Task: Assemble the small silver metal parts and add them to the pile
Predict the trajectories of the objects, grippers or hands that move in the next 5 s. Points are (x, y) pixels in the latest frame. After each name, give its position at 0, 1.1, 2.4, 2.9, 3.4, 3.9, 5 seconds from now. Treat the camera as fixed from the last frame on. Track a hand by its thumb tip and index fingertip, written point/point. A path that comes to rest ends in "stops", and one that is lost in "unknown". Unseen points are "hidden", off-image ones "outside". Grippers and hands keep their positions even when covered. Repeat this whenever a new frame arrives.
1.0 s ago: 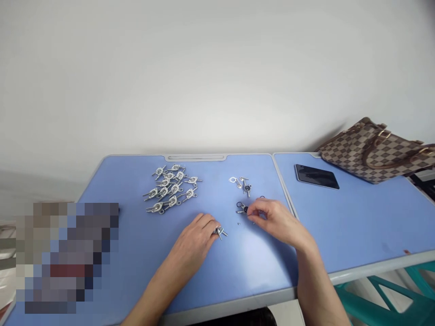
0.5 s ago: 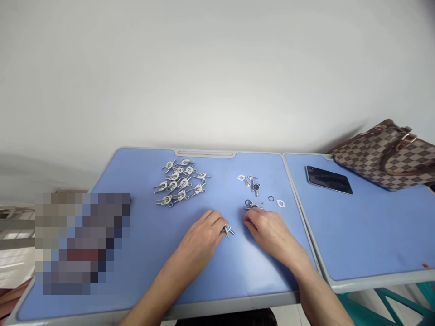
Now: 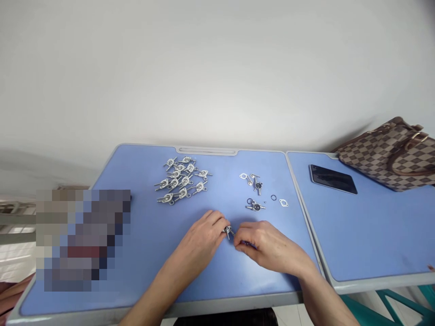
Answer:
small thin screwdriver: hidden hidden hidden (247, 231) (241, 230) (236, 229) (236, 230)
right hand: (239, 244)/(237, 252) (232, 227)/(232, 232) (231, 226)/(234, 231) (248, 210)/(242, 223) (246, 220)/(238, 223) (243, 225)/(235, 229) (237, 231)/(226, 225)

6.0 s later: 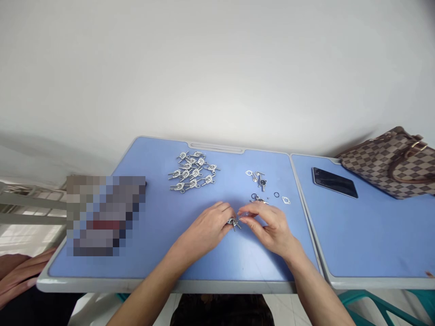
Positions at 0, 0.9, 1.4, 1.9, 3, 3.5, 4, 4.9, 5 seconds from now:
small thin screwdriver: (242, 216) (243, 215) (244, 215) (245, 215) (277, 206) hidden hidden hidden hidden
left hand: (230, 222)/(233, 225) (231, 225)/(235, 224) (230, 222)/(230, 227) (230, 222)/(229, 227) (229, 221)/(231, 223) (221, 209)/(230, 204) (224, 218)/(240, 212) (232, 225)/(236, 219) (233, 225)/(235, 221)
right hand: (244, 218)/(238, 214) (244, 220)/(234, 209) (242, 216)/(240, 210) (242, 214)/(239, 210) (284, 193)/(278, 194) (272, 216)/(269, 215) (271, 212)/(264, 211) (262, 212)/(258, 213) (263, 211)/(258, 212)

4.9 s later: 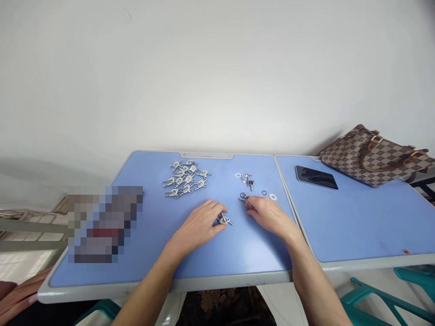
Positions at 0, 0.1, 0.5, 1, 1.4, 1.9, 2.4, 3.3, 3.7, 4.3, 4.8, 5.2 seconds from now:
small silver metal valve part: (224, 220) (224, 220) (223, 220) (224, 219) (222, 220) (224, 221) (223, 220) (209, 218) stops
left hand: (224, 223)/(227, 218) (225, 223)/(226, 219) (224, 222)/(225, 221) (224, 221)/(225, 221) (224, 222)/(224, 222) (223, 223)/(223, 222) (224, 222)/(224, 223) (208, 221)/(211, 219) (209, 221)/(211, 219) (213, 200)/(215, 211) (217, 205)/(218, 208) (217, 205)/(214, 209)
right hand: (252, 209)/(248, 211) (252, 209)/(249, 211) (253, 208)/(249, 209) (237, 213)/(235, 217) (228, 218)/(227, 221) (229, 218)/(229, 219) (231, 215)/(230, 219) (222, 202)/(220, 203) (227, 205)/(221, 204) (216, 205)/(214, 207) stops

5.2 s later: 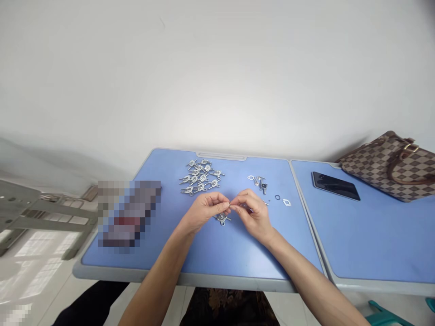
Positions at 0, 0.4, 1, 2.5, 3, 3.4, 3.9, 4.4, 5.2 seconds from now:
small silver metal valve part: (222, 218) (222, 218) (222, 218) (232, 214) stops
left hand: (232, 204)/(228, 208) (231, 203)/(228, 208) (221, 203)/(224, 207) (233, 219)/(236, 213) (233, 215)/(234, 215) (233, 215)/(233, 216) (232, 215)/(232, 216) (232, 215)/(235, 213) (234, 215)/(237, 212)
right hand: (233, 205)/(231, 207) (232, 203)/(232, 206) (230, 214)/(226, 218) (250, 200)/(244, 197) (244, 205)/(237, 203) (243, 207)/(235, 205) (243, 208)/(235, 206) (240, 205)/(231, 198) (242, 207)/(229, 199)

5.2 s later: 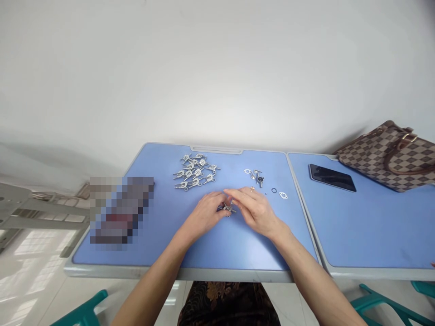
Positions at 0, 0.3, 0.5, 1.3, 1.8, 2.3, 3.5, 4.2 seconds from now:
right hand: (236, 201)/(223, 193) (231, 201)/(221, 192) (233, 201)/(222, 189) (234, 198)/(229, 196) (237, 196)/(227, 190) (234, 196)/(229, 188) (235, 187)/(246, 193) (238, 196)/(239, 199)

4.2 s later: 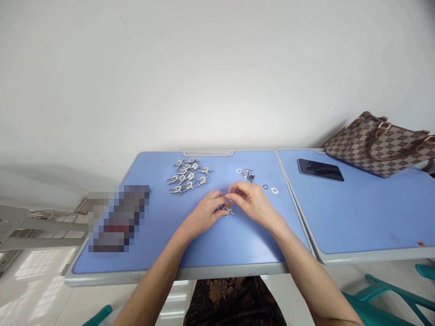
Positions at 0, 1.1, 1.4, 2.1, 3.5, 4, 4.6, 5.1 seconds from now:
small thin screwdriver: (230, 201) (233, 202) hidden hidden (231, 200) (242, 190) (234, 196) (230, 199)
left hand: (228, 210)/(232, 210) (228, 211)/(231, 210) (229, 209)/(228, 212) (228, 210)/(230, 210) (227, 209)/(229, 210) (224, 205)/(227, 202) (227, 209)/(229, 208) (227, 209)/(230, 208)
right hand: (229, 194)/(230, 197) (234, 197)/(229, 197) (226, 197)/(233, 206) (230, 192)/(241, 205) (233, 196)/(231, 200) (241, 184)/(248, 171) (236, 193)/(227, 186) (234, 196)/(224, 191)

